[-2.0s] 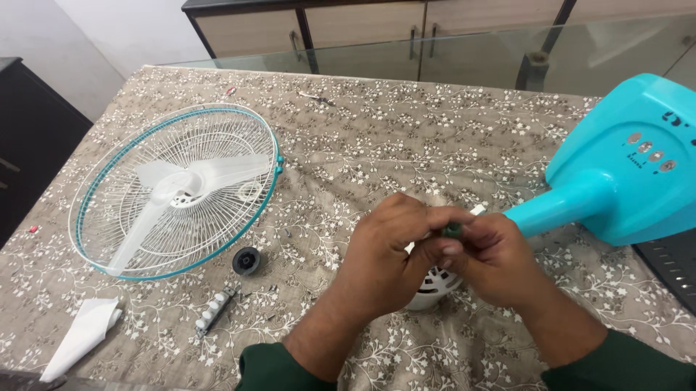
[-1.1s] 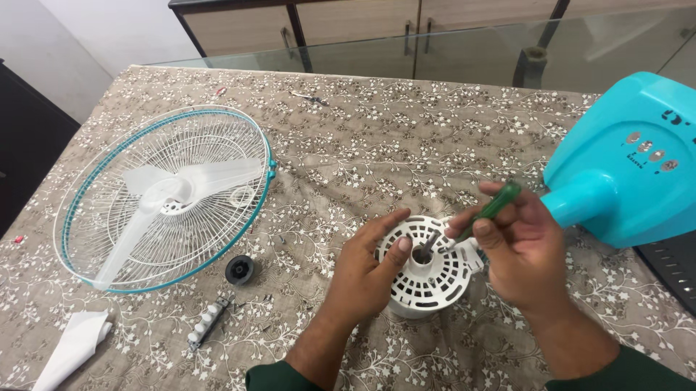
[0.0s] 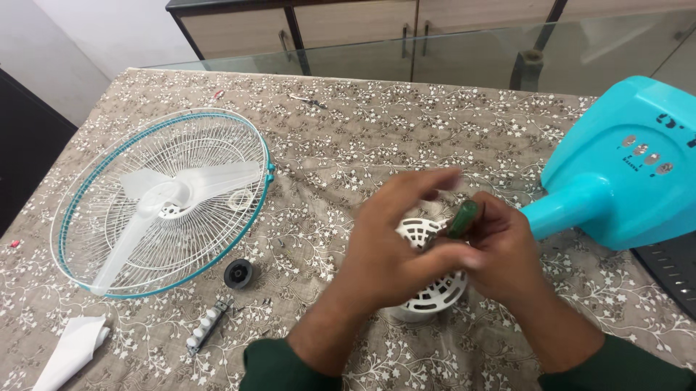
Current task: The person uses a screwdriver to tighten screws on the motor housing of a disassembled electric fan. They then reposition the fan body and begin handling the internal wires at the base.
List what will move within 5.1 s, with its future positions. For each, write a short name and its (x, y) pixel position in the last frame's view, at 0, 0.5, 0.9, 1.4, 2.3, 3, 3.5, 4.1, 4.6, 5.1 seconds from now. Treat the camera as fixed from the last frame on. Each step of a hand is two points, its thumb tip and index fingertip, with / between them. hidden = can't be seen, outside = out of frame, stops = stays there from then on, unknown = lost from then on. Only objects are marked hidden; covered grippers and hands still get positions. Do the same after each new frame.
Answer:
green-handled screwdriver: (458, 223) (468, 203) (471, 210) (529, 207) (532, 302) (523, 294) (526, 287) (539, 301) (500, 310) (520, 275)
turquoise fan body with white motor housing: (555, 212) (555, 212) (555, 212) (579, 207) (548, 233) (552, 237) (549, 231) (543, 222) (547, 226) (551, 220)
left hand: (464, 262)/(446, 184) (463, 211)/(485, 190) (468, 220)/(485, 199) (439, 290)/(418, 217) (462, 354)/(438, 263) (458, 327)/(447, 289) (455, 285)/(442, 270) (440, 269)/(436, 266) (457, 300)/(450, 283) (444, 265)/(453, 259)
right hand: (444, 235)/(454, 220) (457, 223)/(446, 215) (452, 240)/(450, 208) (526, 222)/(512, 212) (510, 308)/(508, 293) (515, 296)/(507, 286) (512, 287)/(500, 274) (497, 303)/(490, 283) (469, 285)/(473, 276) (486, 267)/(480, 261)

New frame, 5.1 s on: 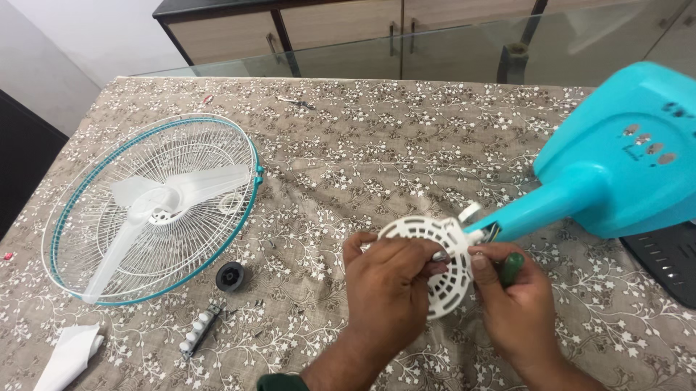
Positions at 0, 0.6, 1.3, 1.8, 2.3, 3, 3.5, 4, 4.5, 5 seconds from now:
green-handled screwdriver: (510, 267) (488, 270) (474, 270) (579, 224) (494, 195) (499, 195) (504, 196) (512, 192) (525, 181) (531, 280)
turquoise fan body with white motor housing: (535, 211) (548, 200) (543, 204) (531, 225) (540, 243) (548, 238) (551, 242) (557, 245) (554, 242) (560, 240)
left hand: (432, 259)/(440, 254) (417, 239)/(428, 249) (407, 235)/(413, 248) (403, 225)/(403, 237) (411, 231)/(411, 243) (423, 227)/(408, 203) (413, 221)/(406, 213) (419, 201)/(404, 195) (419, 206)/(406, 206) (418, 202)/(403, 207)
right hand: (477, 260)/(471, 255) (457, 262)/(462, 254) (449, 266)/(453, 257) (555, 209)/(555, 204) (483, 211)/(495, 218) (503, 214)/(501, 216) (508, 215)/(505, 218) (512, 210)/(505, 214) (509, 191)/(517, 197) (507, 266)/(496, 272)

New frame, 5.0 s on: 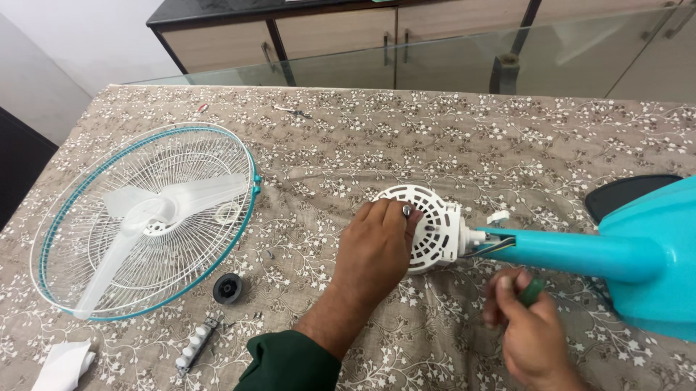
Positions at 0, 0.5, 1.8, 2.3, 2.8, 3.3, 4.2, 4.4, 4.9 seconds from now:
green-handled screwdriver: (531, 291) (576, 297) (568, 306) (573, 311) (585, 310) (568, 241) (522, 238) (519, 237) (533, 211)
turquoise fan body with white motor housing: (560, 252) (566, 240) (578, 252) (579, 256) (580, 249) (630, 261) (596, 260) (593, 254) (604, 257)
left hand: (417, 215)/(402, 220) (418, 215)/(408, 212) (494, 301)/(482, 302) (440, 226)/(476, 237) (451, 241)/(482, 240) (451, 244)/(483, 243) (455, 240)/(488, 240) (455, 242)/(489, 239) (459, 245)/(485, 245)
right hand: (506, 277)/(495, 283) (579, 264)/(562, 265) (581, 273)/(561, 273) (582, 278)/(561, 276) (581, 282)/(562, 281) (540, 221)/(537, 213) (497, 219)/(495, 224) (492, 219)/(491, 222) (489, 207)/(494, 204)

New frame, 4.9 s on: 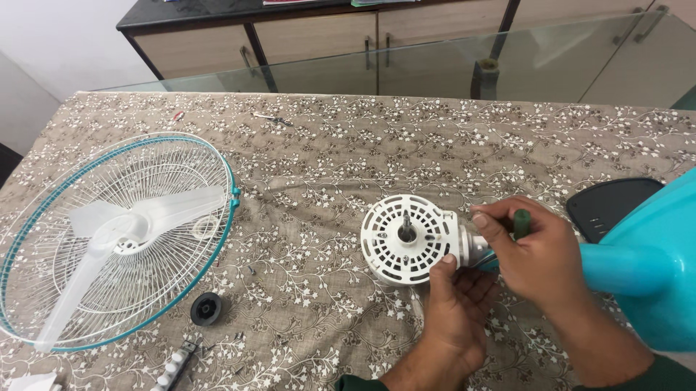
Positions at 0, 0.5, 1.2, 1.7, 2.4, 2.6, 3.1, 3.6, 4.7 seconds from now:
green-handled screwdriver: (521, 224) (484, 217) (455, 239) (452, 240) (445, 252) (445, 250) (456, 236) (457, 234) (499, 201)
turquoise fan body with white motor housing: (593, 268) (589, 263) (575, 258) (579, 257) (583, 260) (583, 261) (577, 265) (584, 264) (619, 263)
small metal screw: hidden (440, 225) (426, 230) (428, 229) (430, 233) (431, 234) stops
right hand: (476, 220)/(481, 217) (448, 226)/(445, 218) (452, 250)/(427, 229) (453, 247)/(432, 226) (452, 260)/(432, 235) (450, 260)/(432, 236) (440, 250)/(441, 234) (439, 249)/(436, 228) (494, 190)/(479, 181)

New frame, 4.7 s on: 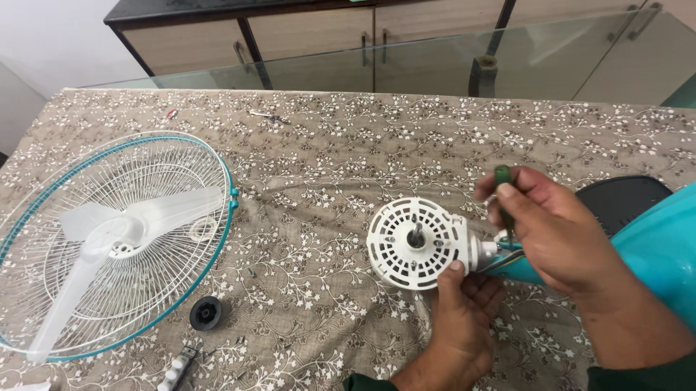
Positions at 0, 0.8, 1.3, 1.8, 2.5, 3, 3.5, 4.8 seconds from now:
green-handled screwdriver: (506, 203) (479, 216) (474, 213) (475, 220) (449, 225) (454, 226) (456, 222) (448, 211)
turquoise fan body with white motor housing: (625, 266) (594, 273) (594, 269) (596, 273) (606, 276) (603, 275) (604, 275) (598, 277)
left hand: (453, 264)/(474, 260) (452, 257)/(480, 257) (453, 256)/(481, 255) (455, 254)/(483, 259) (449, 251)/(483, 256) stops
right hand: (501, 191)/(485, 182) (471, 225)/(479, 202) (466, 224)/(477, 197) (459, 230)/(478, 195) (434, 235)/(432, 208) (444, 234)/(441, 196) (444, 226)/(448, 186) (438, 218)/(430, 180)

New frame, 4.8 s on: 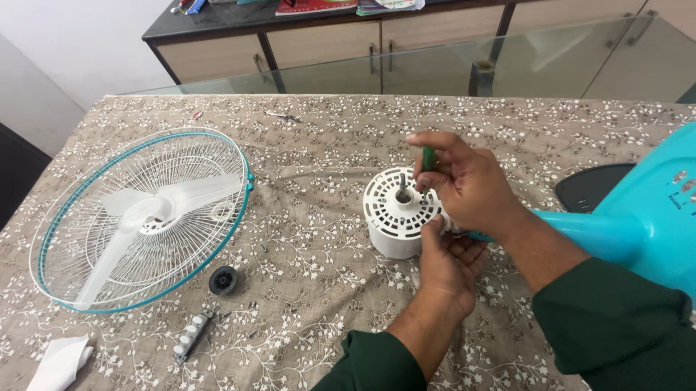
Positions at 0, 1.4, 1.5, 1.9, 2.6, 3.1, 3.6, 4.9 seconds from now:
green-handled screwdriver: (427, 166) (420, 164) (424, 164) (430, 162) (424, 156) (425, 160) (429, 160) (439, 156)
right hand: (421, 174)/(412, 138) (414, 177)/(408, 137) (415, 174)/(412, 135) (406, 176)/(420, 137) (408, 170)/(411, 130) (419, 170)/(412, 136) (409, 173)/(420, 137) (423, 166)/(433, 119)

